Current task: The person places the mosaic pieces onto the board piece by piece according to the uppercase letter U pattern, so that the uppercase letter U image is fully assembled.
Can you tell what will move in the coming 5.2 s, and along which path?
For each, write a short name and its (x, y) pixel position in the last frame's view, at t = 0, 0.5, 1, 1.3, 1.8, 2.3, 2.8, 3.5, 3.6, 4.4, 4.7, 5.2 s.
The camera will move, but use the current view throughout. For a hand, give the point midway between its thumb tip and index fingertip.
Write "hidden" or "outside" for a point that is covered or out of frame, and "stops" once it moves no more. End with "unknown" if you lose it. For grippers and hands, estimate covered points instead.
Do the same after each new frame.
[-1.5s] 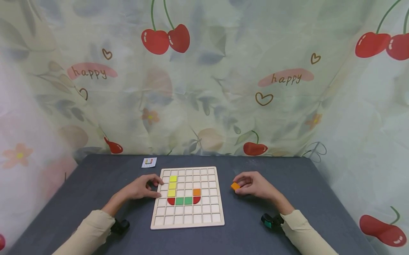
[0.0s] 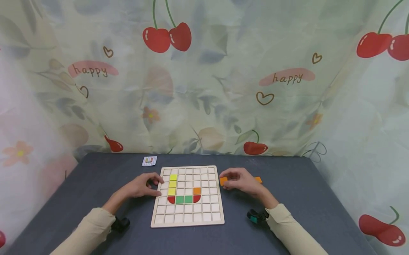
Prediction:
orange square tile: (223, 181) (214, 182) (209, 182) (206, 182) (201, 181) (198, 180) (196, 182) stops
right hand: (221, 179) (212, 177) (208, 179) (206, 179) (201, 178) (197, 177) (196, 179) (196, 180) (196, 180) (196, 180) (196, 180) (199, 178)

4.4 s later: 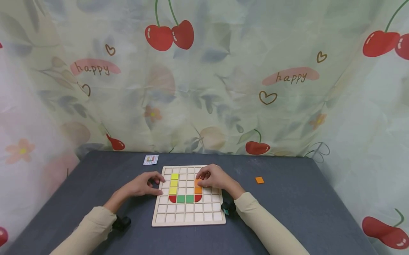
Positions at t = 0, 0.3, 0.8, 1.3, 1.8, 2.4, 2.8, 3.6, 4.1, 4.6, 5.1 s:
right hand: (198, 180) (198, 180) (201, 178) (215, 177) (234, 177) (253, 173) (258, 172) (257, 176) (257, 178) (258, 177) (255, 173)

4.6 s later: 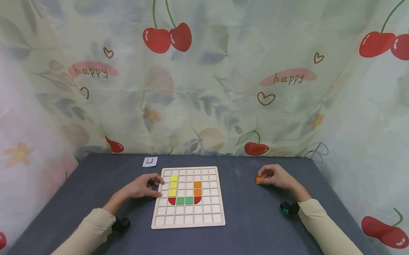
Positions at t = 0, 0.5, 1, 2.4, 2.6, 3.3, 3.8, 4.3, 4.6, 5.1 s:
orange square tile: (259, 180) (257, 177) (246, 177) (214, 177) (209, 177) (199, 175) (198, 177) (197, 177) (197, 178) hidden
right hand: (257, 178) (254, 174) (245, 174) (214, 174) (208, 173) (199, 172) (197, 173) stops

